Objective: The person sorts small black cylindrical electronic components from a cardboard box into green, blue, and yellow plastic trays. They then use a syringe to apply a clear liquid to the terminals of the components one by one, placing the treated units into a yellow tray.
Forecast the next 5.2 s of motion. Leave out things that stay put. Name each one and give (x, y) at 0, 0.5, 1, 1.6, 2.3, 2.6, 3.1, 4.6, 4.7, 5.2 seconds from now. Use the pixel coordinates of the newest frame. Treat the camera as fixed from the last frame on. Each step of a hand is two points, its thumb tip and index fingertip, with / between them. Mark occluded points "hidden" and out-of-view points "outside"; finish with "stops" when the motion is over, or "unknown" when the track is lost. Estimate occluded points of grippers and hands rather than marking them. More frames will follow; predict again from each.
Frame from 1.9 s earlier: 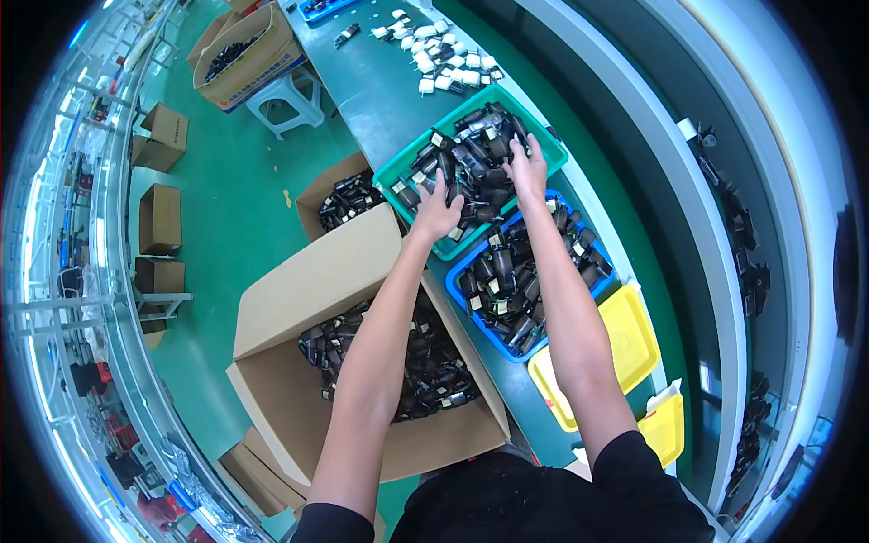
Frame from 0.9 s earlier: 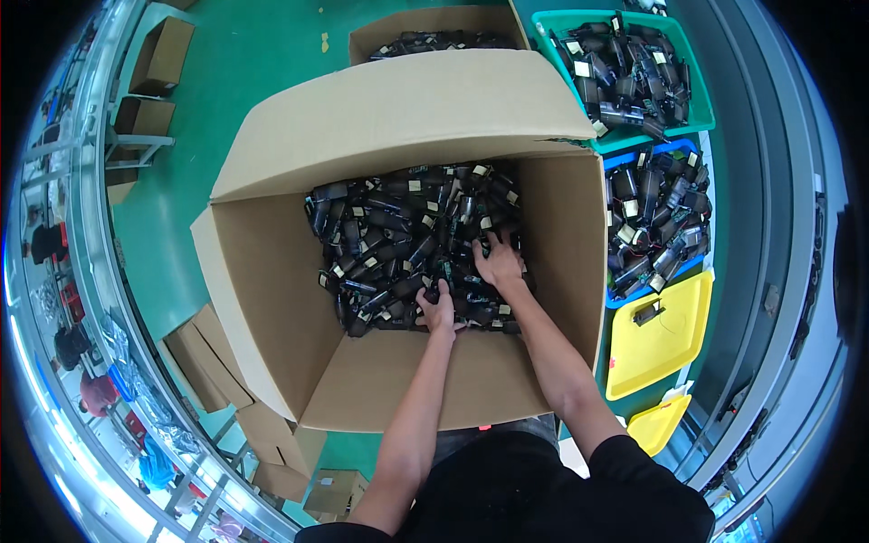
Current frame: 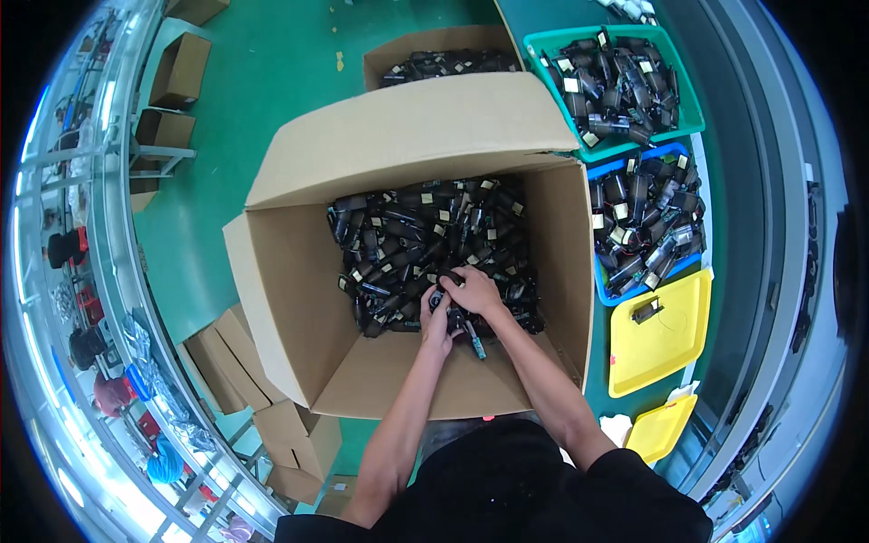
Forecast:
handful of black cylindrical components: (455, 310) (443, 296) (649, 55) (622, 76) hidden hidden hidden hidden hidden hidden
handful of black cylindrical components: hidden hidden hidden hidden hidden hidden hidden (429, 290) (428, 290) (633, 71)
left hand: (447, 292)/(437, 286) (429, 266)/(404, 236) (658, 19)/(627, 2) (590, 87)/(578, 49) (585, 111)/(600, 65) (576, 130)/(580, 74) (387, 303)/(364, 286) (406, 267)/(404, 253) (401, 269)/(399, 252) (622, 32)/(609, 34)
right hand: (443, 280)/(454, 273) (431, 240)/(438, 223) (666, 1)/(656, 15) (661, 69)/(669, 58) (657, 166)/(659, 156) (700, 101)/(701, 98) (671, 135)/(658, 132) (431, 250)/(437, 246) (431, 250)/(437, 244) (653, 40)/(640, 53)

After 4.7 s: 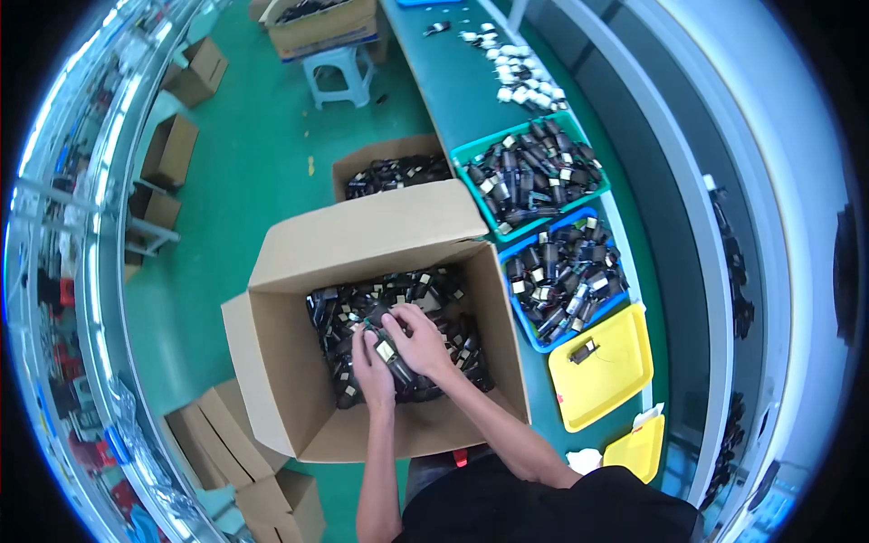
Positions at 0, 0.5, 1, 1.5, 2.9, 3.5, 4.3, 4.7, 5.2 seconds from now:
handful of black cylindrical components: (390, 350) (519, 170) (519, 183) (518, 179) hidden hidden hidden hidden hidden
left hand: (369, 335)/(367, 325) (506, 145)/(504, 145) (509, 175)/(495, 147) (494, 149)/(484, 130) (382, 229)/(370, 202) (346, 369)/(324, 368) (400, 353)/(388, 365) (404, 343)/(393, 348) (385, 341)/(396, 343)
right hand: (389, 318)/(394, 316) (532, 142)/(528, 153) (536, 172)/(549, 154) (501, 237)/(509, 204) (587, 164)/(589, 147) (430, 369)/(434, 359) (423, 339)/(432, 329) (416, 333)/(424, 327) (389, 336)/(391, 339)

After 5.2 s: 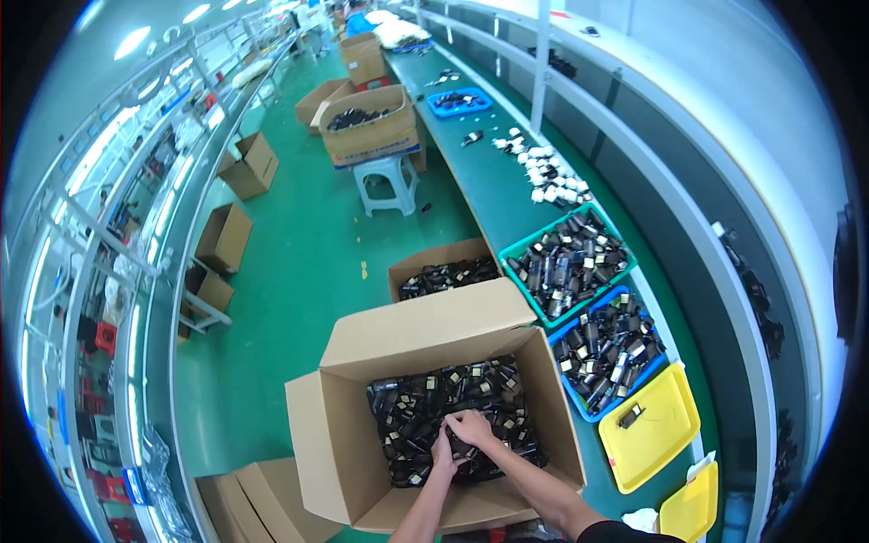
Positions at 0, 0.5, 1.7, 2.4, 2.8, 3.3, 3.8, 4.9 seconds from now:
handful of black cylindrical components: (460, 443) (595, 419) (643, 429) (643, 429) (643, 429) (643, 429) hidden hidden
handful of black cylindrical components: hidden hidden hidden (490, 434) (479, 440) (464, 422) (664, 421) (671, 417)
left hand: (442, 424)/(451, 427) (590, 394)/(590, 393) (391, 466)/(377, 467) (476, 426)/(464, 438) (468, 428)/(458, 437) (454, 412)/(445, 400) (657, 405)/(651, 381) (606, 454)/(620, 431)
right hand: (447, 418)/(448, 422) (628, 407)/(619, 397) (548, 438)/(546, 434) (496, 419)/(505, 412) (476, 419)/(485, 417) (475, 403)/(473, 397) (674, 411)/(676, 399) (699, 390)/(711, 385)

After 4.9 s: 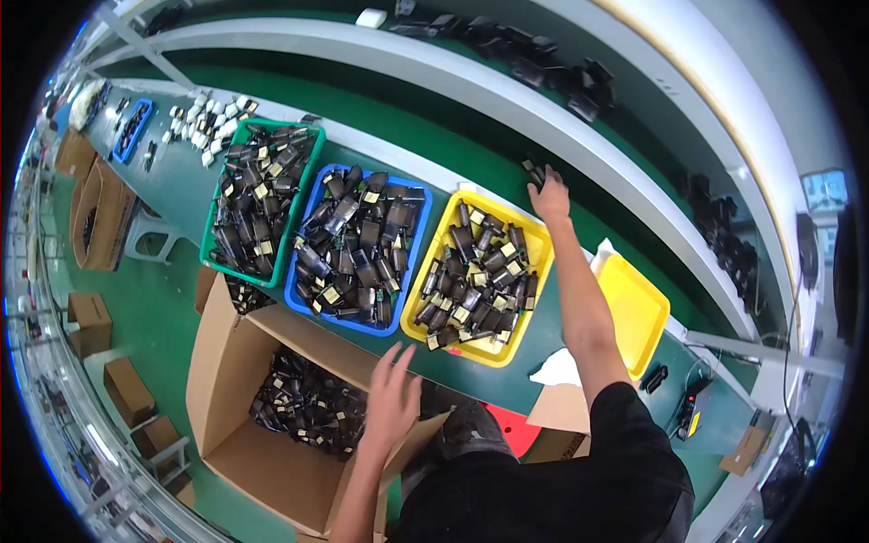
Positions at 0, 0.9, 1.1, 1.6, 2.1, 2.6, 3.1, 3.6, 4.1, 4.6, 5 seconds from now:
handful of black cylindrical components: hidden hidden hidden hidden (302, 393) (307, 396) (274, 413) (390, 388) (489, 267) (487, 278) hidden
left hand: (414, 379)/(409, 348) (333, 451)/(319, 434) (320, 458)/(304, 447) (282, 402)/(280, 420) (277, 403)/(293, 400) (288, 396)/(305, 394) (265, 409)/(276, 399) (378, 361)/(386, 339) (484, 249)/(470, 236) (440, 294)/(433, 258) (302, 427)/(297, 414)
right hand: (534, 185)/(548, 170) (441, 311)/(438, 275) (416, 328)/(413, 293) (300, 349)/(306, 326) (290, 359)/(301, 347) (294, 374)/(303, 364) (281, 397)/(279, 374) (407, 355)/(421, 308) (508, 263)/(524, 258) (518, 300)/(533, 281) (487, 322)/(492, 319)

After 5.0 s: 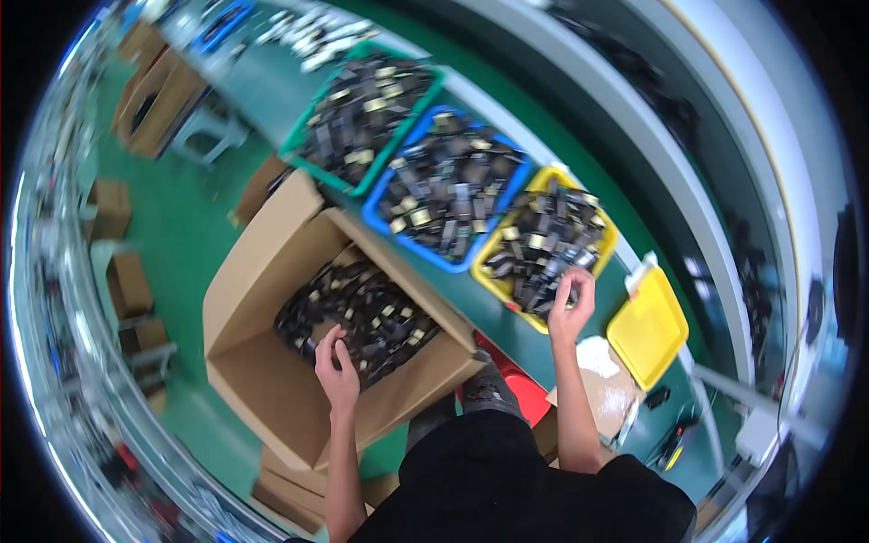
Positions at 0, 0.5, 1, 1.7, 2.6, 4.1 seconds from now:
handful of black cylindrical components: hidden (373, 337) (359, 347) (550, 273) (560, 257) hidden
left hand: (343, 341)/(341, 327) (352, 338)/(342, 350) (339, 336)/(347, 330) (540, 273)/(541, 249) (535, 268)/(529, 233) (535, 231)/(531, 202)
right hand: (562, 280)/(567, 279) (373, 310)/(384, 296) (343, 330)/(347, 327) (555, 291)/(554, 277) (569, 291)/(596, 285) (612, 243)/(613, 246)

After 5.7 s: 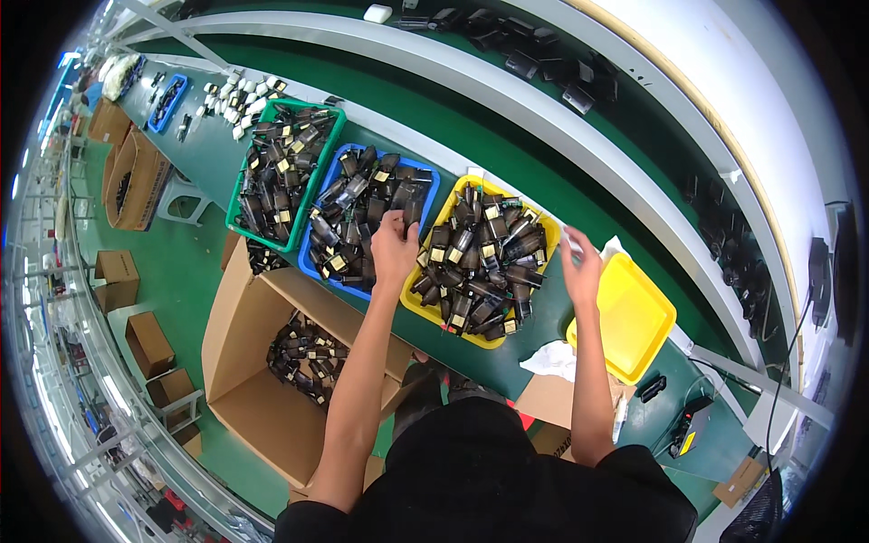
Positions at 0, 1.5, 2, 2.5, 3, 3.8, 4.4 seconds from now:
yellow plastic tray: (481, 261) (481, 261) (481, 261) (482, 261) (484, 263) (495, 273) (499, 275)
left hand: (415, 227)/(403, 219) (401, 317)/(395, 301) (425, 267)/(413, 247) (429, 248)/(414, 237) (437, 252)/(420, 237) (461, 258)/(444, 233) (455, 247)/(443, 223)
right hand: (564, 240)/(566, 228) (528, 277)/(540, 257) (538, 295)/(548, 280) (524, 292)/(536, 279) (529, 293)/(531, 287) (529, 296)/(548, 284) (539, 305)/(549, 296)

